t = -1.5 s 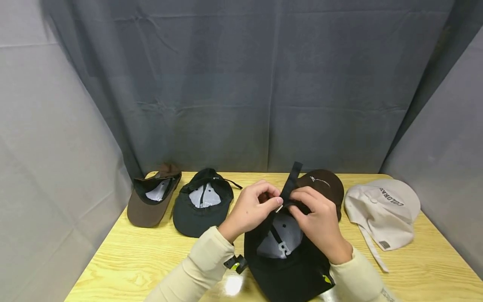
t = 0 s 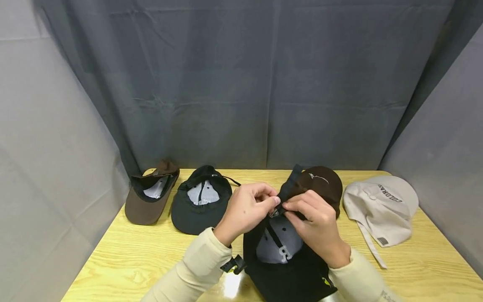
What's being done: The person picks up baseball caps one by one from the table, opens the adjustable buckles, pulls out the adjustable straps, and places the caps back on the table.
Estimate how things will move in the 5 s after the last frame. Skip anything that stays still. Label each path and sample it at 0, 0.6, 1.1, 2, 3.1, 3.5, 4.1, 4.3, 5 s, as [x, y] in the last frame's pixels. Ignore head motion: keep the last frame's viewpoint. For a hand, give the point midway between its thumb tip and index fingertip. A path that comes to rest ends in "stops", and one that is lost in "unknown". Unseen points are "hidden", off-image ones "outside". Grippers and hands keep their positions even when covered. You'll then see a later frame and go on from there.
black cap with white letter logo: [285, 252] [280, 248] [279, 252] [285, 248] [286, 241] [285, 242] [284, 243] stops
left hand: [285, 199] [277, 186] [284, 186] [293, 202] [290, 195] stops
right hand: [291, 205] [288, 204] [287, 205] [295, 202] [298, 195] [298, 197] [297, 196] [297, 195] [293, 198]

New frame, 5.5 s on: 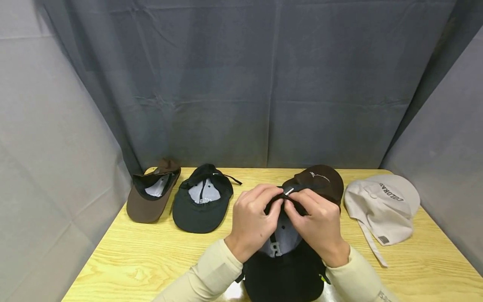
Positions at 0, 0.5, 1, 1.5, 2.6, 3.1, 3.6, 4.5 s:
black cap with white letter logo: [283, 247] [283, 251] [283, 252] [281, 251] [279, 254] [278, 255] stops

